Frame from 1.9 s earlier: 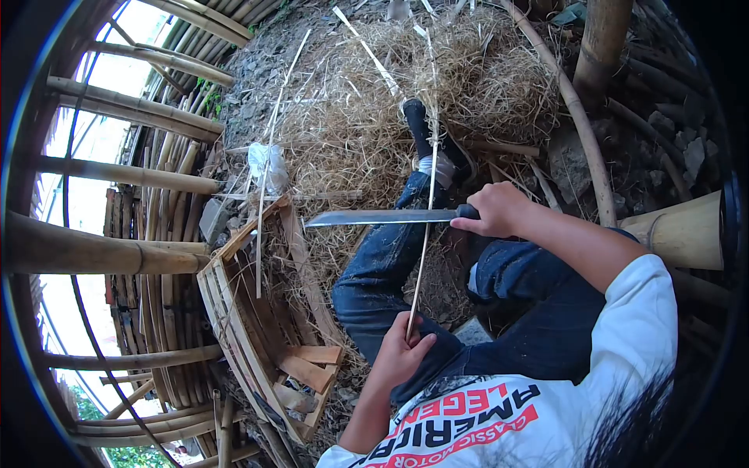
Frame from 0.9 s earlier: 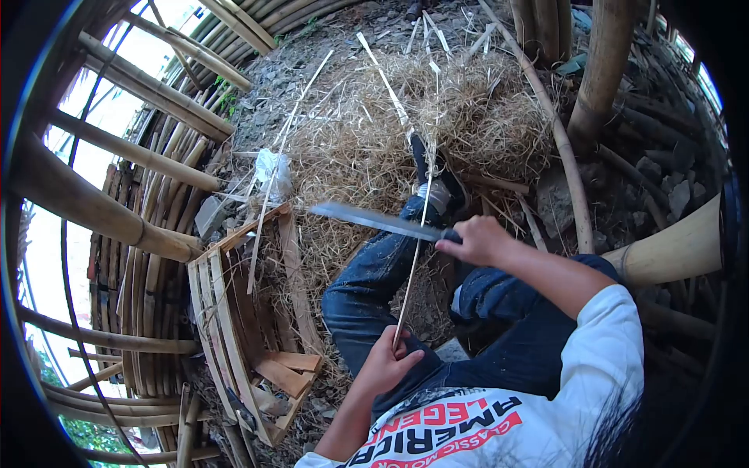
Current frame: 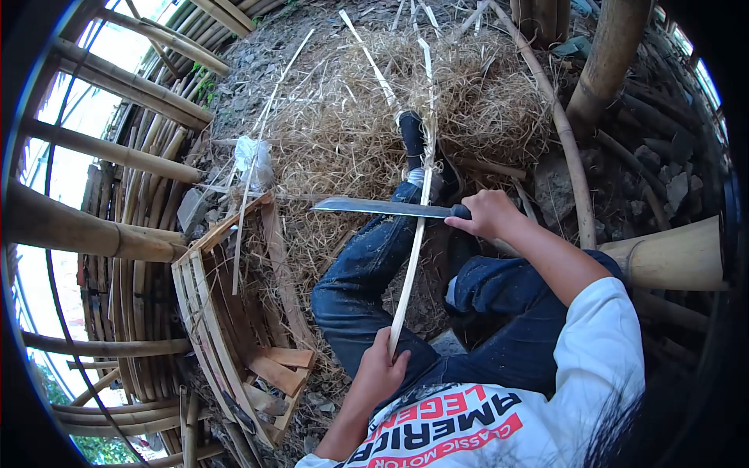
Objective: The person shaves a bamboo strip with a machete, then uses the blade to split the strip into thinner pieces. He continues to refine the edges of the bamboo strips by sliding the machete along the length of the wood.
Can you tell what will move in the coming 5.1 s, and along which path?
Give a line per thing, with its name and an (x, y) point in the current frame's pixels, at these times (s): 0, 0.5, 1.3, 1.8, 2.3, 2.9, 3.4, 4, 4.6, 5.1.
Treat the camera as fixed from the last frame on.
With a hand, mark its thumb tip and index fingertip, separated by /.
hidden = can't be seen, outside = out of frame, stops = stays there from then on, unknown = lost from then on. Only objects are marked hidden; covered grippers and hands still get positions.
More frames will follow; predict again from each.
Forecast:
machete with black handle: (396, 208) (409, 170) (388, 258) (392, 247) (399, 181) (392, 203) (415, 180) (410, 169) (346, 271) (383, 197)
long pale bamboo strip: (426, 191) (415, 194) (418, 169) (415, 180) (410, 178) (415, 185) (420, 191) (411, 191) (407, 191) (406, 184)
left hand: (410, 349)/(398, 331) (407, 355)/(388, 342) (399, 335)/(390, 324) (392, 319)/(389, 317) (381, 320)/(379, 322) (387, 323)/(381, 322) (393, 329)/(385, 329) (377, 340)/(378, 339) (382, 341)/(371, 337) (381, 338)/(370, 334)
right hand: (449, 219)/(476, 213) (451, 199)/(478, 199) (447, 254)/(467, 236) (450, 242)/(470, 222) (445, 209)/(470, 209) (445, 219)/(467, 216) (461, 199)/(486, 196) (454, 197)/(483, 191) (413, 276)/(435, 259) (430, 223)/(455, 221)

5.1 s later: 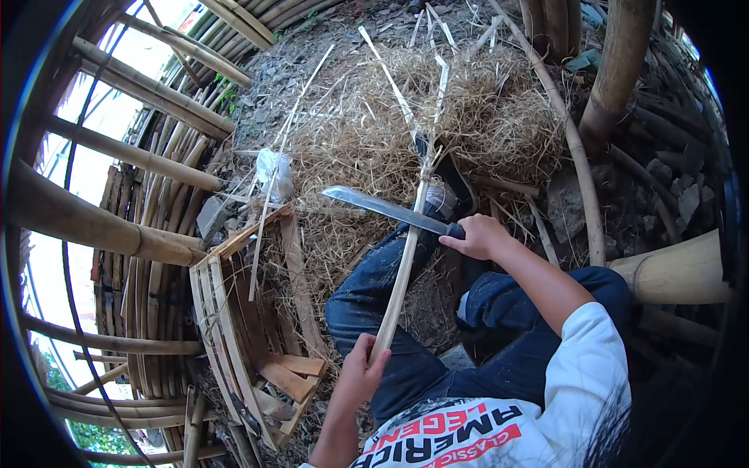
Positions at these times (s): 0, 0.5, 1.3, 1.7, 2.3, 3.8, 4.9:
machete with black handle: (398, 213) (426, 187) (340, 281) (373, 253) (358, 301) (366, 310) (430, 175)
long pale bamboo strip: (420, 201) (428, 205) (416, 204) (418, 206) (422, 213) (411, 214) (429, 215)
left hand: (390, 348)/(380, 344) (402, 353)/(389, 344) (371, 349)/(390, 343) (383, 358)/(397, 346) (419, 355)/(407, 340) (420, 357)/(405, 333) (417, 358)/(414, 348)
right hand: (442, 239)/(467, 238) (464, 212)/(486, 212) (425, 298)/(428, 284) (450, 265)/(455, 253) (441, 297)/(449, 287) (435, 321)/(448, 303) (453, 221)/(473, 226)

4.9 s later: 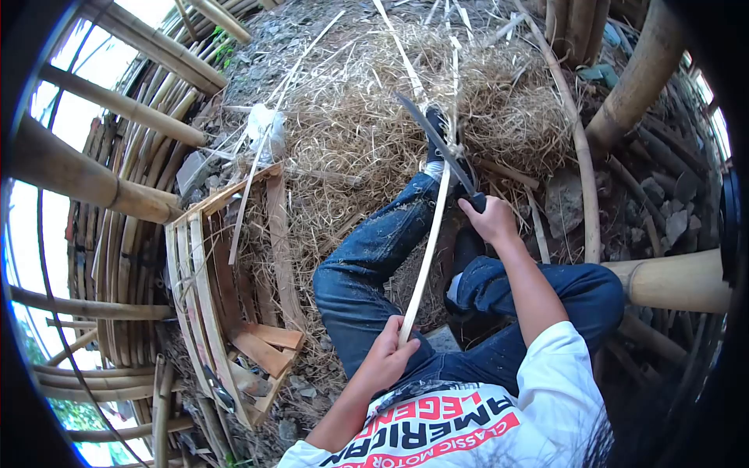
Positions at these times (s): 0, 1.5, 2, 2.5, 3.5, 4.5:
machete with black handle: (442, 149) (436, 149) (432, 251) (358, 278) (423, 189) (431, 173)
long pale bamboo strip: (444, 187) (418, 173) (409, 188) (401, 190) (429, 191) (439, 190)
left hand: (419, 337)/(415, 326) (400, 327)/(396, 312) (393, 328)/(396, 313) (402, 326)/(398, 307) (405, 341)/(398, 317) (409, 332)/(405, 329)
right hand: (462, 198)/(479, 207) (460, 176)/(483, 193) (430, 266)/(445, 288) (410, 304)/(441, 298) (458, 224)/(483, 234) (463, 206)/(487, 215)

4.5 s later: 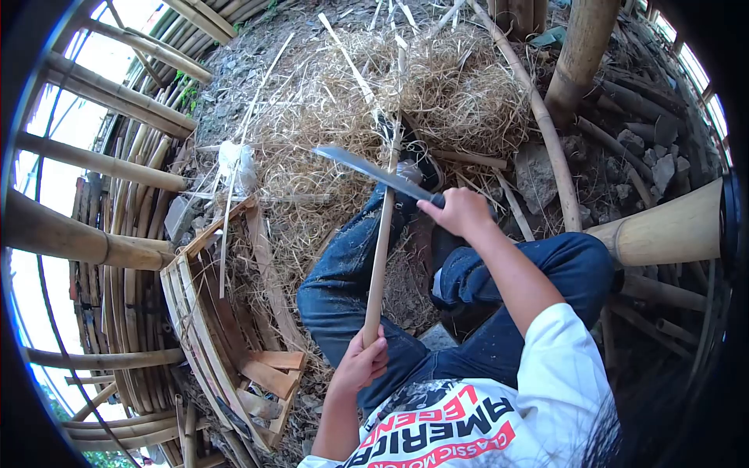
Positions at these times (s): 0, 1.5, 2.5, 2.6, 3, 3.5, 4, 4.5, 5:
machete with black handle: (384, 177) (386, 160) (375, 174) (351, 196) (433, 136) (339, 221) (316, 271) (318, 291) (350, 229)
long pale bamboo strip: (390, 193) (393, 175) (386, 168) (379, 170) (376, 169) (377, 173) (382, 176) (382, 178) (380, 188)
left hand: (385, 336)/(382, 334) (376, 326)/(374, 328) (366, 318)/(370, 330) (354, 316)/(364, 330) (346, 318)/(356, 336) (356, 318)/(355, 326) stops
right hand: (420, 203)/(450, 206) (418, 188)/(449, 186) (411, 208)/(435, 208) (398, 228)/(424, 220) (453, 171)/(471, 181) (394, 245)/(418, 230) (374, 291)/(398, 288) (377, 311)/(403, 310) (401, 262)/(426, 264)

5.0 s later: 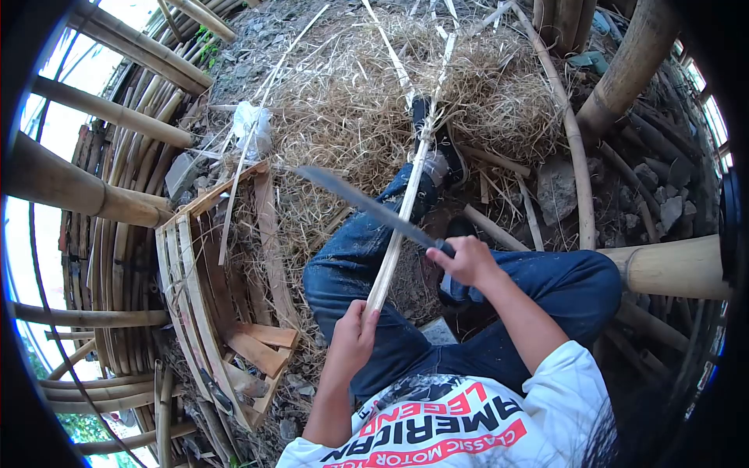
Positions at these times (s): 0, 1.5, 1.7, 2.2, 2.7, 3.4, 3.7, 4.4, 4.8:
machete with black handle: (377, 211) (379, 204) (426, 152) (377, 190) (397, 176) (405, 161) (366, 184) (381, 172) (370, 201)
left hand: (376, 309)/(373, 309) (372, 307)/(368, 307) (371, 323)/(369, 324) (374, 303)/(372, 309) (366, 305)/(365, 314) (366, 315)/(367, 326) (365, 312)/(367, 322) (369, 318)/(373, 327) (348, 328)/(352, 335)
right hand: (426, 252)/(447, 258) (431, 233)/(455, 232) (457, 190)/(473, 202) (427, 241)/(436, 234) (454, 222)/(459, 219) (458, 206)/(465, 201) (429, 229)/(437, 222) (434, 221)/(445, 214) (445, 218)/(450, 207)

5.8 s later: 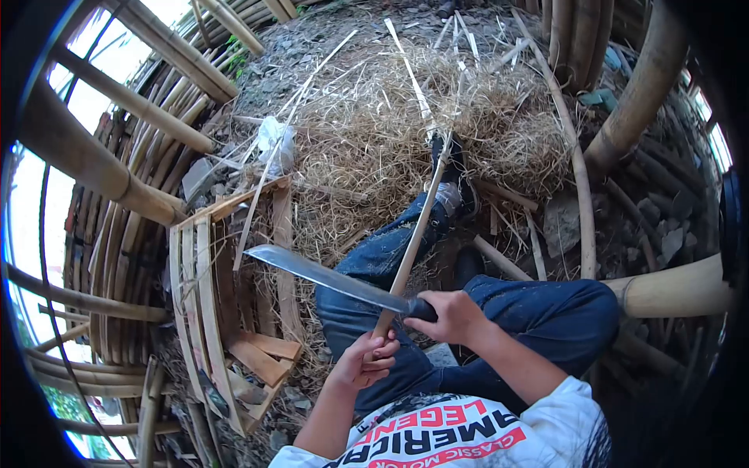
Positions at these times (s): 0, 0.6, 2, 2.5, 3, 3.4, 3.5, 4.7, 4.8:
machete with black handle: (345, 284) (360, 304) (407, 228) (379, 262) (387, 247) (401, 224) (389, 242) (413, 200) (397, 223)
long pale bamboo strip: (432, 195) (436, 202) (441, 206) (435, 212) (437, 210) (439, 207) (437, 213) stops
left hand: (374, 331)/(388, 333) (419, 354)/(408, 337) (416, 357)/(403, 342) (416, 356)/(405, 340) (417, 362)/(405, 345) (417, 364)/(405, 345) (415, 365)/(402, 348) (415, 373)/(404, 353) (416, 374)/(404, 354)
right hand: (409, 321)/(420, 300) (425, 331)/(450, 318) (457, 256)/(485, 254) (440, 278)/(467, 270) (443, 269)/(471, 266) (446, 253)/(475, 252) (443, 257)/(472, 253) (454, 229)/(480, 234) (444, 247)/(472, 247)

